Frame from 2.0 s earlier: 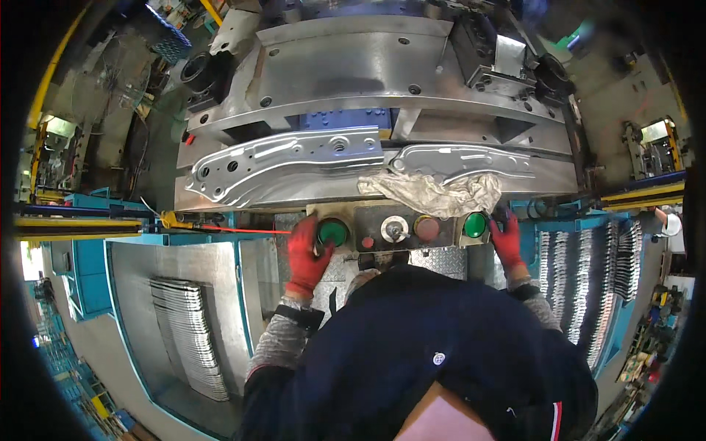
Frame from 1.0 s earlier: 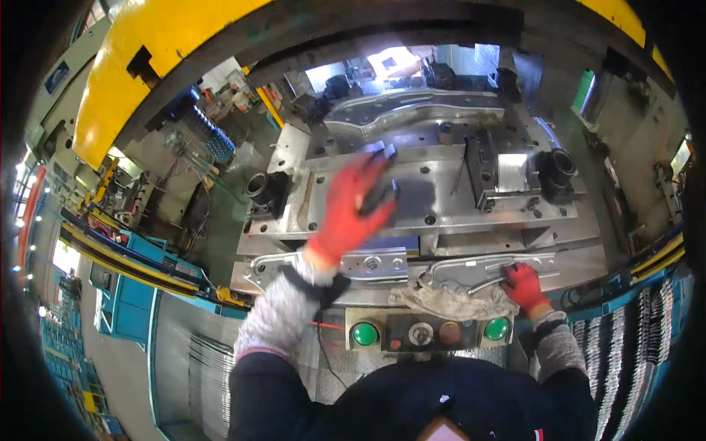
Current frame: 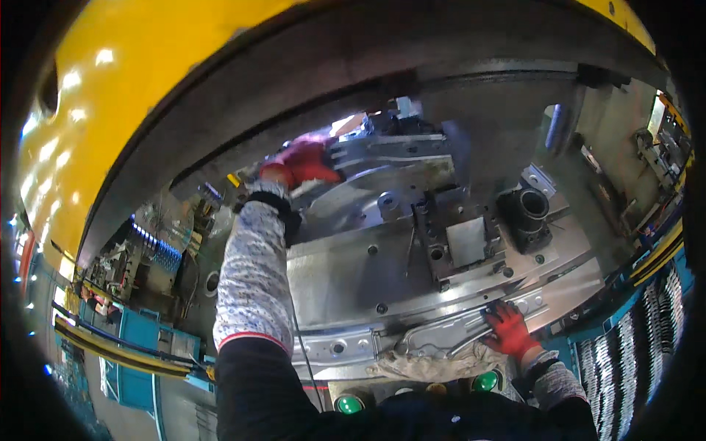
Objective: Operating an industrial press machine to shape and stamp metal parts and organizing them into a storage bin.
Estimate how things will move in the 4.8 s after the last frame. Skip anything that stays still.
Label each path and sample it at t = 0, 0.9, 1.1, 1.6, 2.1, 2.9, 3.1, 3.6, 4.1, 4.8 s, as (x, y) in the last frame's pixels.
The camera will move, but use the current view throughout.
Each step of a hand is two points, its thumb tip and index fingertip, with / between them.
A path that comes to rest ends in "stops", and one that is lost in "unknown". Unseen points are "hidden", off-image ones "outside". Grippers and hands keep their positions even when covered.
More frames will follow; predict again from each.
curved stamped metal bracket: (373, 151) (275, 357) (287, 346) (298, 349) stops
curved stamped metal bracket: (469, 326) (469, 326) (469, 326) (469, 326) (475, 321) (557, 302) (582, 288) (570, 317) (511, 312) (535, 318)
dirty white rag: (439, 365) (439, 365) (439, 365) (439, 365) (439, 365) (441, 349) (439, 348) (427, 345) (429, 356) (417, 352)
left hand: (341, 181)/(340, 138) (259, 383)/(249, 339) (274, 372)/(267, 333) (286, 377)/(274, 347) (439, 402)/(450, 380) (447, 378)/(452, 352) (482, 372)/(498, 352) (497, 339)/(502, 318) (493, 370)/(511, 350) (509, 356)/(515, 346)
right hand: (485, 341)/(487, 314) (496, 331)/(494, 305) (500, 333)/(501, 307) (539, 306)/(550, 287) (535, 282)/(537, 281) (646, 354)/(658, 331) (640, 365)/(660, 346) unknown

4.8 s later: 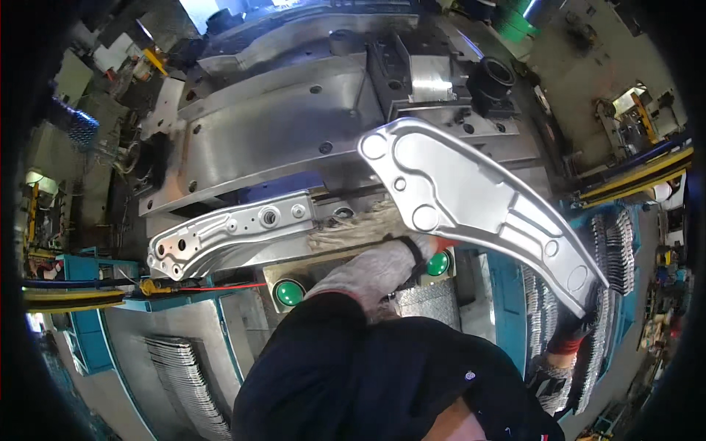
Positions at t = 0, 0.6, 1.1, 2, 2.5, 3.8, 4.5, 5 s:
curved stamped metal bracket: (491, 201) (446, 153) (443, 157) (268, 15) (287, 25) (296, 18) stops
dirty white rag: (362, 226) (373, 217) (381, 223) stops
left hand: (462, 239)/(467, 231) (469, 222)/(468, 198) (435, 256)/(441, 198) (236, 129)/(211, 106) (229, 153)/(208, 123) (222, 155)/(204, 125) (216, 296)/(200, 284) (269, 362)/(267, 358)
right hand: (579, 298)/(590, 284) (548, 249)/(575, 229) (554, 250)/(561, 231) (328, 22)/outside (345, 29)/outside (229, 98)/(220, 80) (283, 84)/(265, 53) (232, 42)/(233, 30)

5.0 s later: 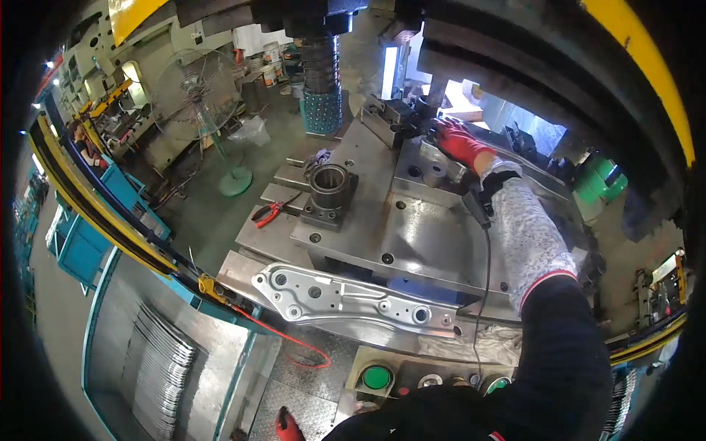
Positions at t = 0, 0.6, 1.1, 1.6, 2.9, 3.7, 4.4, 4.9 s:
curved stamped metal bracket: (502, 149) (502, 149) (502, 149) hidden (510, 164) (536, 158) (402, 301) (380, 294)
left hand: (287, 414)/(283, 409) (376, 380)/(353, 354) (375, 374)/(355, 357) (368, 369)/(353, 353) (478, 177)/(483, 137) (505, 172)/(519, 126) (329, 337)/(352, 263) (334, 311)/(351, 262)
right hand: (433, 133)/(433, 120) (553, 368)/(557, 360) (495, 389)/(497, 391) (486, 392)/(491, 387) (478, 348)/(476, 331) (476, 344)/(475, 328) (499, 347)/(504, 326) (514, 284)/(518, 258)

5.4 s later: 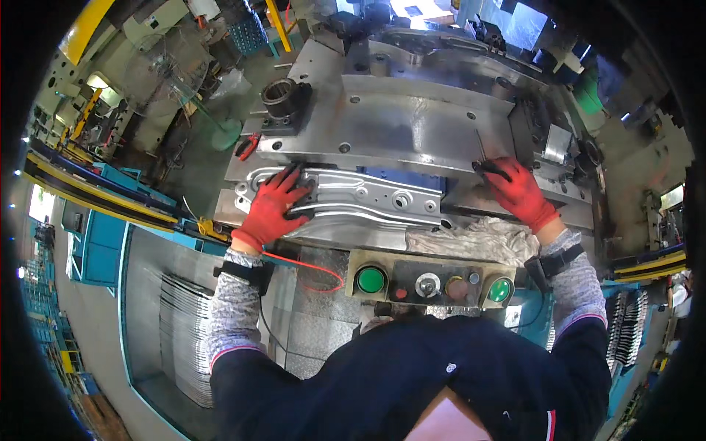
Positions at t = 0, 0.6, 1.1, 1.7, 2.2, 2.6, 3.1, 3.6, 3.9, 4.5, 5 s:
stack of stamped metal brackets: (339, 208) (339, 208) (339, 208) (339, 208) (339, 208) (339, 208) (339, 208) (326, 201) (322, 201) (335, 204) (337, 201)
thin metal pick tool: (481, 149) (445, 150) (399, 45) (371, 42) hidden hidden hidden hidden hidden hidden hidden
left hand: (306, 220)/(309, 188) (429, 170)/(430, 138) (382, 126)/(367, 95) (382, 128)/(366, 96) (387, 128)/(372, 99) (380, 126)/(370, 97) (245, 164)/(232, 153) (252, 171)/(247, 176) (245, 173)/(246, 174) (248, 176)/(257, 173) (272, 177)/(288, 171)
right hand: (499, 190)/(487, 172) (480, 155)/(473, 126) (410, 23)/(412, 21) (376, 30)/(381, 26) (391, 11)/(394, 3) (481, 104)/(482, 93) (496, 171)/(490, 141) (401, 221)/(397, 171) (398, 218)/(391, 170) (408, 265)/(406, 234) (346, 209)/(349, 207)

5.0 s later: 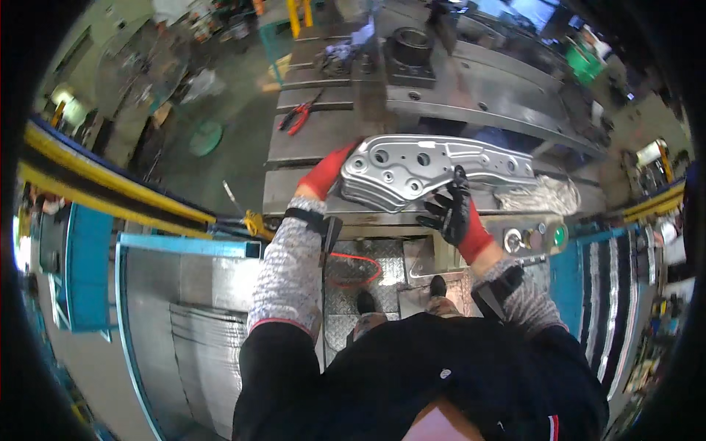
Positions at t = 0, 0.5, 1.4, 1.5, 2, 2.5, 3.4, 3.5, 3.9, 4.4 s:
stack of stamped metal brackets: (432, 170) (441, 202) (440, 217) (441, 225) (450, 242) (455, 262) (276, 345) (270, 338) (270, 298) (260, 286)
left hand: (347, 150)/(358, 145) (353, 188)/(367, 191) (343, 247)/(351, 236) (347, 244)/(361, 240) (378, 236)/(383, 237) (417, 281)/(417, 258) (306, 398)/(284, 382) (297, 386)/(280, 372) (284, 335)/(278, 328) (284, 312)/(270, 321)
right hand: (457, 174)/(438, 176) (444, 198)/(425, 193) (466, 217)/(449, 205) (474, 223)/(459, 211) (486, 253)/(478, 240) (489, 269)/(477, 257) (302, 322)/(283, 314) (290, 305)/(274, 307) (289, 260)/(281, 273) (268, 259)/(271, 265)

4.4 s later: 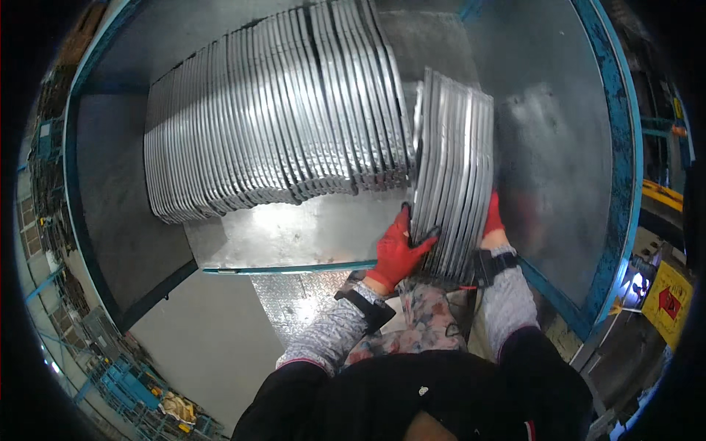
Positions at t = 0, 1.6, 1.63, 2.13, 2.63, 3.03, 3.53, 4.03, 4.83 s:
stack of stamped metal brackets: (453, 174) (447, 93) (443, 96) (455, 98) stops
left hand: (430, 237)/(403, 204) (424, 182)/(440, 167) (424, 182)/(440, 166) (410, 189)/(434, 186) (367, 218)/(389, 222) (300, 227)/(313, 230) (362, 263)/(359, 260) (390, 371)/(396, 360) (552, 433)/(568, 427)
right hand: (490, 182)/(474, 178) (474, 85)/(476, 77) (472, 80)/(474, 74) (498, 113)/(498, 108) (482, 179)/(493, 160) (442, 368)/(444, 360) (359, 400)/(358, 392) (305, 412)/(303, 406) outside

